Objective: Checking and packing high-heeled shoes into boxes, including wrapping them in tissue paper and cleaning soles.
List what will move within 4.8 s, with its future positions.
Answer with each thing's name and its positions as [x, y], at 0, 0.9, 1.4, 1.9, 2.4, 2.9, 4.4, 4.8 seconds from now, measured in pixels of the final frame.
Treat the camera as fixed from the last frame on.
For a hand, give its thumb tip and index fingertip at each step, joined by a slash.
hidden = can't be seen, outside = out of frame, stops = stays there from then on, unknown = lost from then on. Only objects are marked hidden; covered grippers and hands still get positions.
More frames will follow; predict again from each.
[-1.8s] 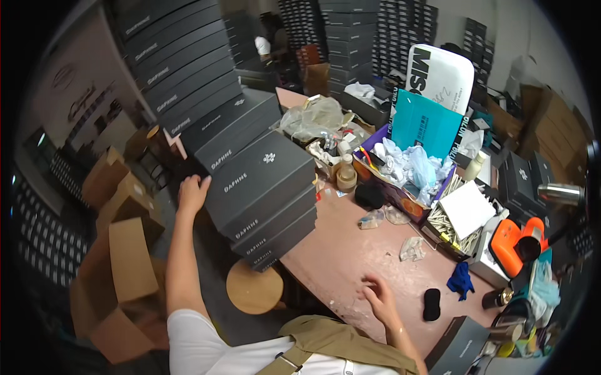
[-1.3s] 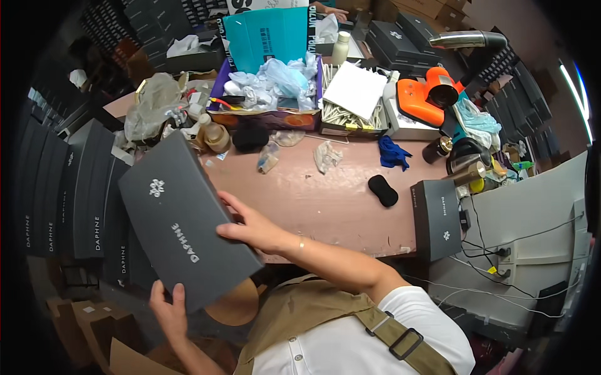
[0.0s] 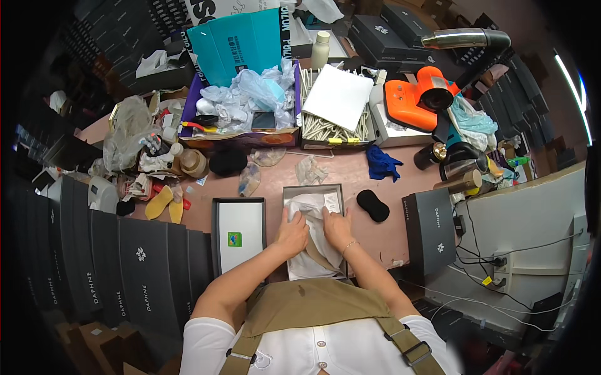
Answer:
pink glitter high-heeled shoe: hidden [267, 215] [270, 227] [328, 204] [277, 266] [285, 267] [277, 267] [281, 277]
white tissue shoe sleeve: [313, 225] [287, 226] [283, 252] [242, 226] [238, 237] stops
crumpled white paper wad: hidden hidden hidden [318, 196] [268, 250] [295, 202] stops
white foam toe insert: hidden hidden hidden hidden hidden [275, 246] [309, 209] [309, 209]
left hand: [305, 239]/[303, 228] [259, 269]/[271, 246] [257, 282]/[262, 252] [231, 271]/[223, 255] [249, 252]/[282, 252] [256, 252]/[287, 248] [250, 228]/[268, 226] [251, 235]/[268, 231]
right hand: [322, 224]/[325, 208] [312, 256]/[304, 238] [330, 260]/[325, 221] [335, 231]/[352, 209] [274, 260]/[273, 245] [280, 256]/[280, 253] [261, 290]/[261, 262] [294, 260]/[290, 266]

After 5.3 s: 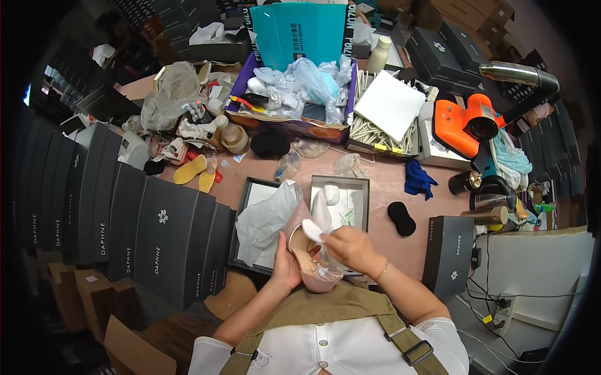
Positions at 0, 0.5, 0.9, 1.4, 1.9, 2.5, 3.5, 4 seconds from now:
pink glitter high-heeled shoe: [306, 251] [297, 249] [295, 244] [315, 225] [316, 248] [299, 248] [309, 293] [250, 245]
crumpled white paper wad: [331, 194] [331, 194] [331, 194] [331, 194] [331, 194] [309, 234] [337, 265] hidden
white foam toe insert: [342, 206] [337, 158] [379, 171] [384, 170] [308, 231] [299, 228] hidden hidden
left hand: [279, 232]/[308, 233] [296, 243]/[304, 238] [288, 244]/[296, 244] [304, 225]/[316, 227] [309, 238]/[319, 235] [291, 229]/[308, 231] [320, 272]/[316, 247] [273, 215]/[295, 208]
right hand: [329, 246]/[325, 237] [326, 198]/[333, 193] [387, 164]/[386, 162] [375, 178]/[387, 170] [317, 242]/[314, 233] [320, 243]/[313, 224] [326, 262]/[343, 215] [319, 265]/[318, 228]

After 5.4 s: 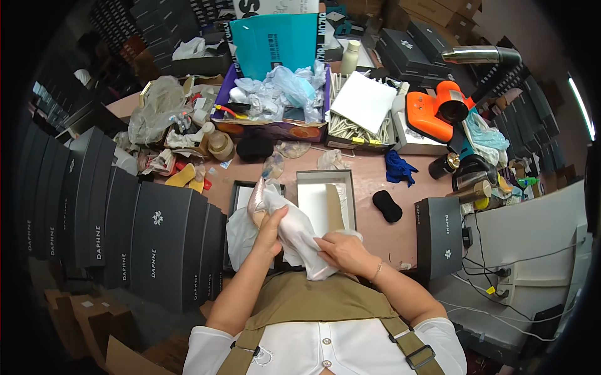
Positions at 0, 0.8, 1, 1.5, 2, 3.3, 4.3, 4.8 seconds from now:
pink glitter high-heeled shoe: [302, 236] [332, 240] [364, 222] [312, 217] [287, 228] [301, 249] [297, 246] [304, 238]
white tissue shoe sleeve: [300, 236] [292, 242] [255, 187] [332, 210] stops
crumpled white paper wad: hidden hidden [353, 209] [309, 198] [319, 196] [305, 186] stops
white foam toe insert: hidden hidden hidden hidden [281, 216] [331, 184] stops
left hand: [282, 208]/[282, 203] [272, 242]/[271, 225] [228, 195]/[232, 190] [291, 203]/[315, 206] [265, 219]/[294, 218] [272, 220]/[287, 213] [273, 206]/[287, 202] [276, 219]/[305, 217]
right hand: [324, 252]/[319, 242] [358, 228]/[353, 219] [408, 205]/[400, 207] [335, 270]/[328, 248] [321, 208]/[325, 202] [269, 240]/[282, 236] [309, 213]/[308, 212] [315, 230]/[305, 221]

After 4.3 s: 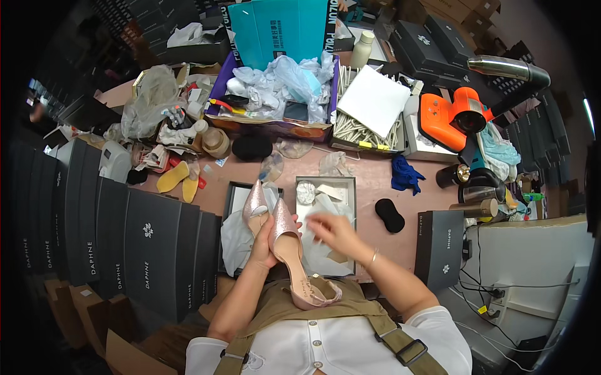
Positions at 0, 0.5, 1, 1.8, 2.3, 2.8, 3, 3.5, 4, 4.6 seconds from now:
pink glitter high-heeled shoe: [293, 258] [301, 249] [296, 253] [286, 251] [300, 253] [309, 248] [309, 230] stops
crumpled white paper wad: [306, 192] [306, 192] [306, 192] [311, 196] [299, 230] [310, 229] [311, 211] [309, 217] stops
white foam toe insert: [331, 192] [331, 192] [294, 244] [279, 237] hidden hidden hidden hidden hidden hidden
left hand: [270, 216]/[286, 210] [273, 228]/[303, 226] [283, 239]/[296, 235] [284, 239]/[298, 242] [283, 233]/[308, 240] [294, 227]/[320, 240] [279, 226]/[285, 221] [246, 245]/[256, 233] [252, 244]/[262, 233] [251, 243]/[262, 232]
right hand: [308, 227]/[307, 223] [313, 248]/[303, 240] [308, 259]/[310, 256] [311, 203]/[311, 192] [300, 243]/[303, 229] [306, 240]/[324, 195] [306, 216]/[327, 181] [314, 239]/[308, 229] [311, 241]/[307, 233] [310, 242]/[307, 234]

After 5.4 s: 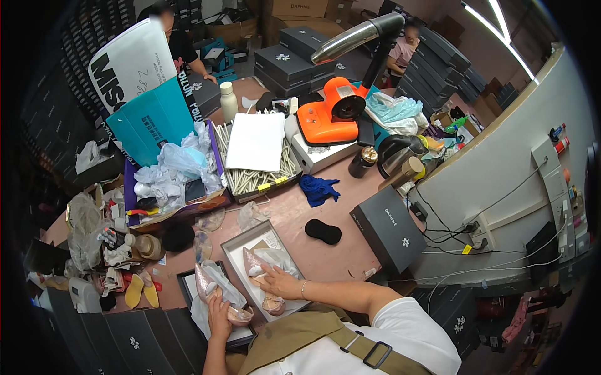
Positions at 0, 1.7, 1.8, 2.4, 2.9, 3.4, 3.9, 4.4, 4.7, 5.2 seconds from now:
pink glitter high-heeled shoe: [215, 295] [202, 295] [193, 295] [235, 308] [227, 304] [227, 301] [212, 301] stops
pink glitter high-heeled shoe: [262, 281] [243, 267] [241, 259] [265, 290] [258, 285] [257, 283] [252, 291] [250, 293] [242, 293] [241, 299]
black oval sponge: [323, 232] [323, 232] [323, 232] [323, 232] [323, 232] [323, 232] [323, 232] [260, 268] [265, 283] [257, 269]
crumpled white paper wad: [210, 288] [190, 286] [190, 286] hidden hidden hidden hidden hidden hidden hidden
left hand: [227, 317]/[228, 304] [207, 315]/[208, 303] [202, 309]/[201, 299] [215, 293]/[236, 282] [216, 295]/[234, 290] [223, 303]/[239, 300] [256, 294]/[261, 288] [261, 290]/[259, 286] [256, 301]/[252, 297] [251, 310]/[243, 305]
right hand: [270, 291]/[262, 285] [256, 289]/[247, 282] [254, 281]/[248, 274] [263, 265]/[248, 278] [263, 270]/[250, 283] [267, 277]/[254, 284] [276, 265]/[280, 262] [284, 273]/[264, 266] [280, 292]/[257, 289] [272, 276]/[254, 273]

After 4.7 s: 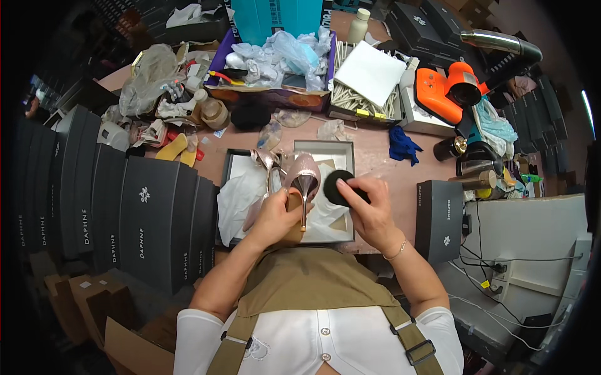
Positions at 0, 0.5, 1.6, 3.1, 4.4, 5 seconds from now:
pink glitter high-heeled shoe: [264, 183] [264, 183] [265, 173] [293, 208] [314, 288] [348, 337]
pink glitter high-heeled shoe: [300, 192] [295, 197] [322, 186] stops
white tissue shoe sleeve: [240, 200] [240, 200] [240, 200] [240, 200] [257, 205] [311, 292]
black oval sponge: [342, 188] [342, 171] [336, 203] [377, 192] [372, 195] [372, 195]
left hand: [307, 208]/[304, 202] [296, 214]/[289, 206] [282, 184]/[270, 175] [255, 179]/[299, 183] [263, 199]/[265, 195] [324, 291]/[328, 284]
right hand: [344, 208]/[329, 191] [346, 189]/[330, 175] [345, 205]/[335, 193] [379, 185]/[380, 173] [345, 320]/[324, 284] [378, 315]/[351, 326]

